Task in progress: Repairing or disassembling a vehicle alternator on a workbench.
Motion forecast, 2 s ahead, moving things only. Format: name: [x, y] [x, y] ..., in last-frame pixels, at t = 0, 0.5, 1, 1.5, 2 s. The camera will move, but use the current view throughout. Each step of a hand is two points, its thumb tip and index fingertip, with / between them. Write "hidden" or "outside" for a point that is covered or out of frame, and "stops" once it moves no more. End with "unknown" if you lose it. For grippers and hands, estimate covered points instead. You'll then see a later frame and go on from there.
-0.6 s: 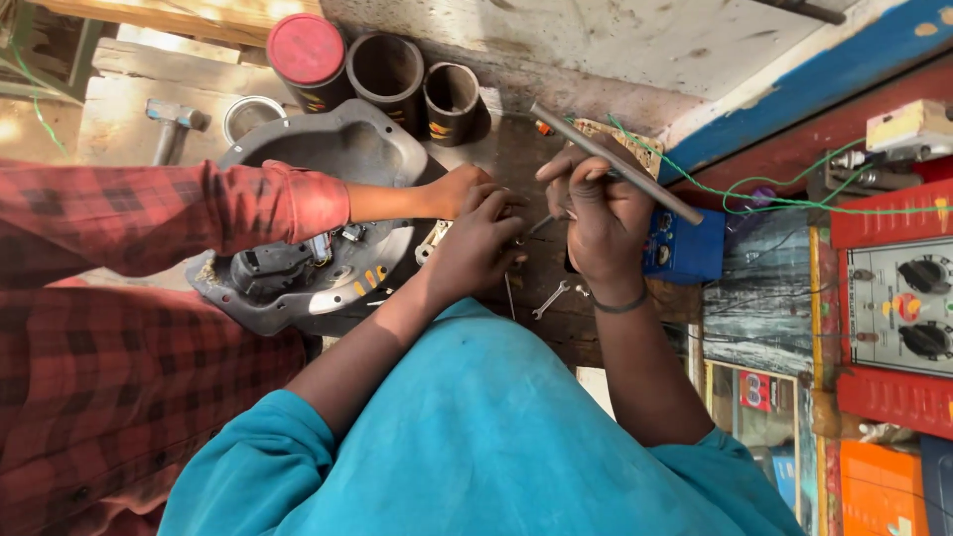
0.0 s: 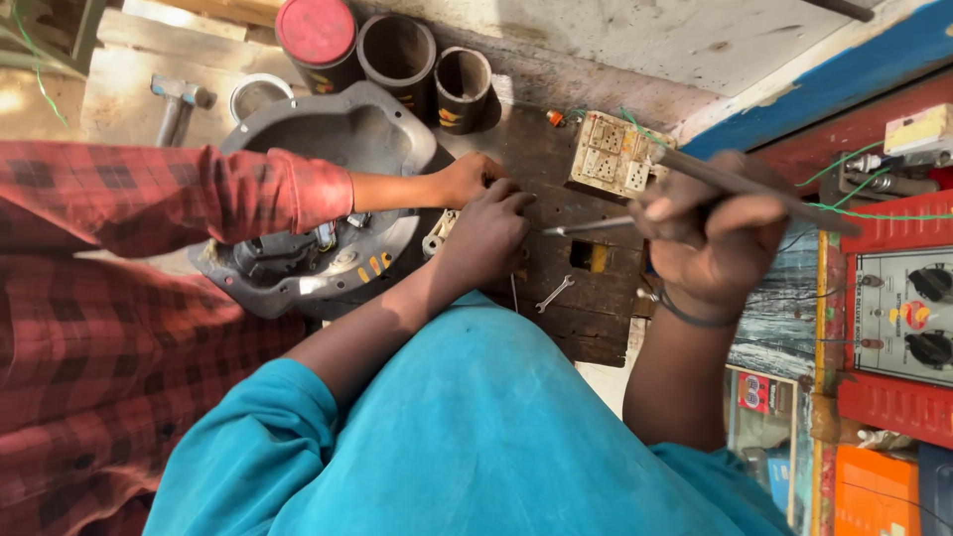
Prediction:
metal T-handle socket wrench: [715, 191] [704, 316] [594, 272] [576, 256] [577, 253]
left hand: [519, 245]/[522, 228] [519, 236]/[517, 219] [528, 236]/[524, 222] [533, 241]/[533, 221] [541, 238]/[535, 217]
right hand: [779, 205]/[675, 212] [781, 299]/[718, 295] [568, 256]/[569, 250] [534, 245]/[537, 230] [544, 239]/[549, 228]

